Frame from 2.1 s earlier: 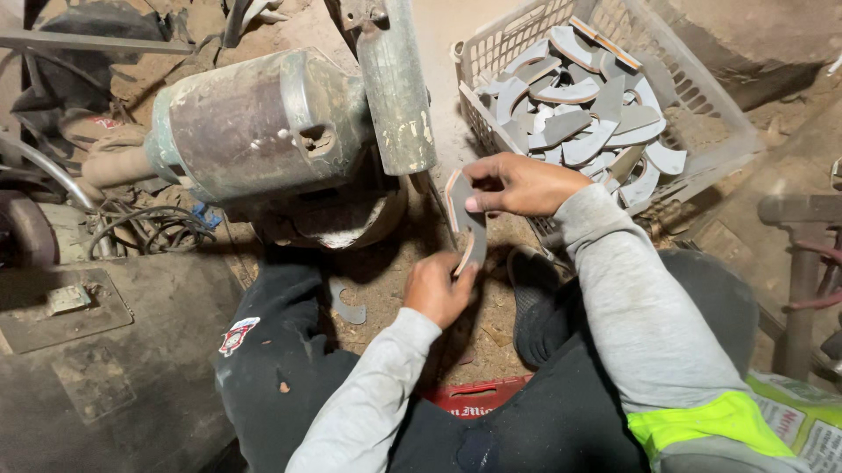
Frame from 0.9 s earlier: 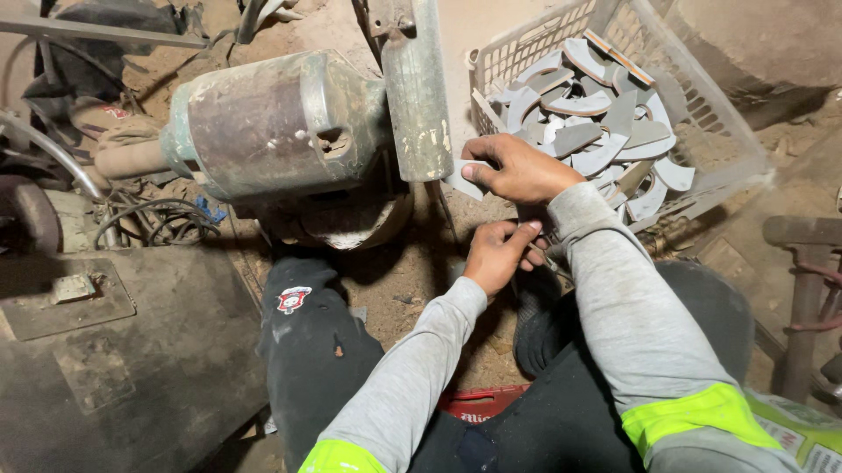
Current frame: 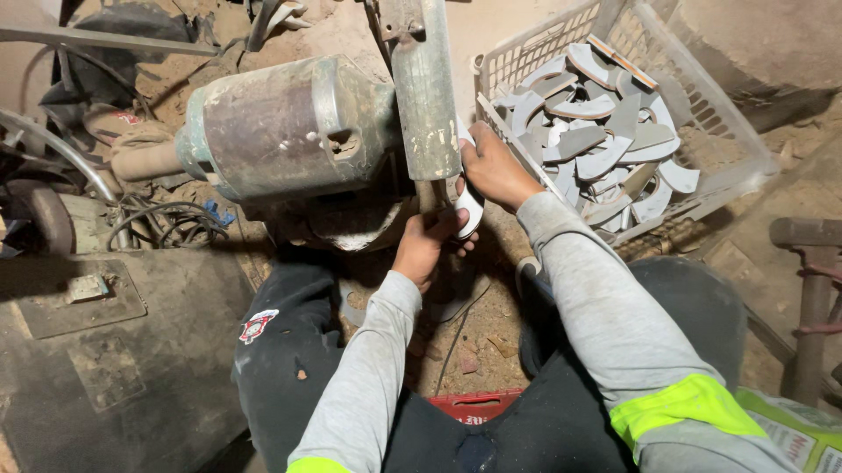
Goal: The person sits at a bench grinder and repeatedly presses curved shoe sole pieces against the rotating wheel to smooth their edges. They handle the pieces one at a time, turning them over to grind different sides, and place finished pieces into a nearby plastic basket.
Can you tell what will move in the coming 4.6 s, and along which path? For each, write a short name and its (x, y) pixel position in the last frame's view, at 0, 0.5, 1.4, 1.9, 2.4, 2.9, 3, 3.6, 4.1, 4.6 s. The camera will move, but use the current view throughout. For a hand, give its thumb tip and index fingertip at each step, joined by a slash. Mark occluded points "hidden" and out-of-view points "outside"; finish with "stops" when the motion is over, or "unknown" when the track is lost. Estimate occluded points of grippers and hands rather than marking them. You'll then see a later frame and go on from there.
curved gray shoe sole piece: (466, 184) (497, 230) (471, 219) (474, 239) (481, 225) (470, 223) (470, 221) (470, 226) (479, 218) (505, 212)
left hand: (462, 212)/(470, 220) (522, 272)/(513, 268) (482, 251)/(493, 230) (477, 254)/(493, 253) (513, 269)/(507, 258) (510, 251)/(516, 251) (507, 246)/(514, 245) (509, 255)/(516, 254) (473, 260)/(464, 258) (505, 255)/(502, 249)
right hand: (454, 133)/(457, 127) (479, 207)/(474, 192) (483, 179)/(487, 165) (490, 215)/(490, 188) (476, 183)/(473, 179) (460, 173)/(463, 173) (458, 168)/(464, 171) (457, 178)/(462, 170) (496, 205)/(490, 163) (482, 188)/(480, 187)

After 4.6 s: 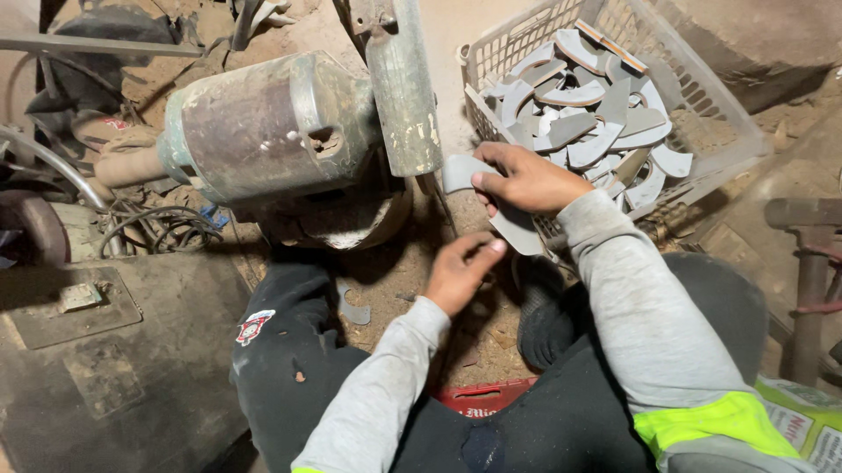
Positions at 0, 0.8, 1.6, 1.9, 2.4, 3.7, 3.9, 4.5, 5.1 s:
curved gray shoe sole piece: (497, 204) (494, 199) (489, 202) (490, 198) (485, 224) (477, 167) (475, 165) (460, 166) (452, 156)
left hand: (498, 248)/(496, 241) (523, 237)/(535, 246) (516, 242)/(527, 245) (522, 237)/(532, 246) (497, 277)/(490, 267) (555, 144)/(558, 125) (554, 141)/(560, 124) (513, 195)/(527, 184) (476, 208)/(481, 206)
right hand: (472, 181)/(470, 180) (457, 157)/(461, 148) (463, 158)/(463, 164) (460, 153)/(465, 150) (475, 202)/(476, 202) (458, 160)/(472, 160) (456, 159)/(470, 156) (455, 158)/(473, 150) (449, 149)/(460, 140)

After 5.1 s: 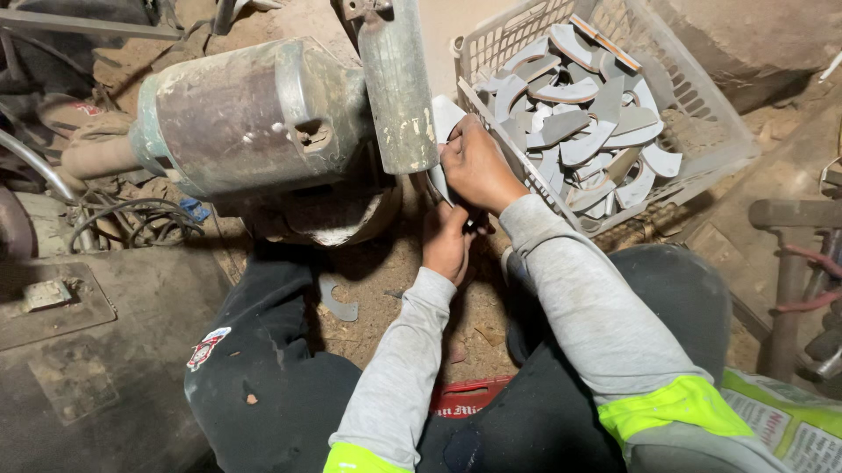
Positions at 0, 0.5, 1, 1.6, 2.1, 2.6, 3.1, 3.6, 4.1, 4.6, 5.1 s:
curved gray shoe sole piece: (443, 151) (442, 133) (440, 155) (464, 173) (442, 162) (439, 155) (458, 191) (446, 226) (444, 225) (454, 180) (450, 171)
left hand: (467, 205)/(472, 203) (460, 194)/(466, 195) (471, 215)/(475, 212) (479, 224)/(472, 214) (466, 202)/(475, 204) (462, 193)/(471, 195) (534, 215)/(542, 225) (454, 272)/(452, 274) (472, 259)/(467, 258) (517, 179)/(534, 170) (548, 155)/(563, 138)
right hand: (440, 144)/(452, 135) (437, 126)/(452, 122) (435, 149)/(452, 141) (470, 156)/(475, 170) (436, 140)/(448, 142) (431, 125)/(446, 128) (454, 187)/(467, 183) (480, 216)/(458, 212) (468, 209)/(454, 205) (449, 167)/(462, 165) (448, 157)/(464, 157)

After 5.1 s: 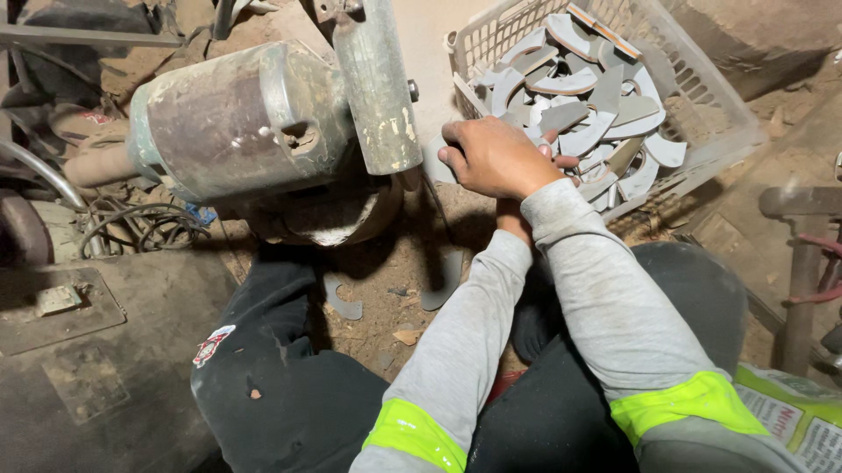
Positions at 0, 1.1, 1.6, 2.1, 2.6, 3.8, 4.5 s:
curved gray shoe sole piece: (447, 168) (437, 138) (474, 217) (441, 230) (444, 189) (431, 155) (450, 175)
left hand: (546, 149)/(561, 132) (458, 195)/(467, 190) (474, 246)/(477, 248) (424, 259)/(420, 257) (450, 238)/(432, 221) (433, 202)/(430, 192) (451, 224)/(417, 199)
right hand: (444, 154)/(460, 154) (431, 123)/(447, 120) (479, 162)/(500, 157) (476, 183)/(500, 178) (455, 187)/(461, 169) (436, 178)/(438, 152) (456, 190)/(454, 170)

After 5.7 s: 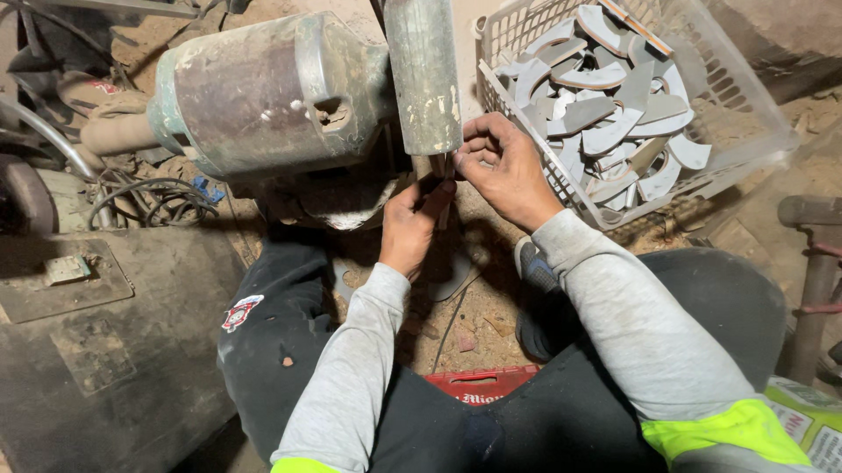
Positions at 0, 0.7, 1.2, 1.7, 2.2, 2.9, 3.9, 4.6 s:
curved gray shoe sole piece: (447, 171) (447, 206) (455, 163) (447, 174) (443, 202) (450, 184) (459, 222) (462, 210)
left hand: (449, 188)/(452, 185) (451, 254)/(444, 237) (455, 217)/(448, 200) (449, 193)/(450, 180) (442, 236)/(444, 231) (449, 231)/(442, 201) (443, 260)/(427, 225) (442, 250)/(427, 213)
right hand: (458, 158)/(463, 135) (454, 231)/(451, 203) (464, 190)/(468, 165) (459, 158)/(461, 136) (457, 207)/(454, 184) (458, 199)/(457, 170) (470, 247)/(456, 210) (476, 232)/(460, 190)

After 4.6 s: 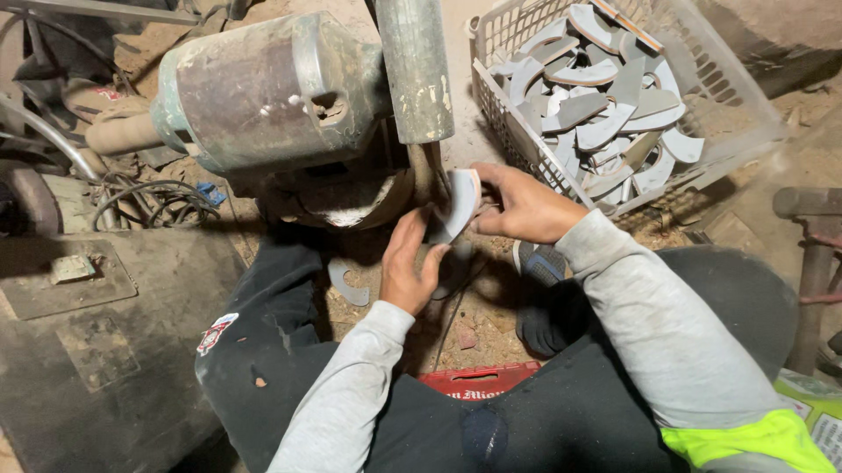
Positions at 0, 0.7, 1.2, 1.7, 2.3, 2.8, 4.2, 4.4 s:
curved gray shoe sole piece: (459, 206) (465, 216) (473, 197) (462, 152) (450, 178) (456, 148) (448, 195) (447, 211)
left hand: (441, 246)/(425, 210) (451, 257)/(427, 228) (457, 230)/(459, 226) (460, 210)/(459, 195) (455, 219)/(456, 207) (459, 206)/(459, 196) (452, 221)/(458, 211) (447, 240)/(455, 236)
right hand: (474, 227)/(457, 187) (481, 224)/(458, 182) (487, 173)/(506, 176) (460, 169)/(461, 140) (457, 176)/(457, 156) (459, 162)/(464, 139) (458, 175)/(455, 163) (462, 193)/(457, 189)

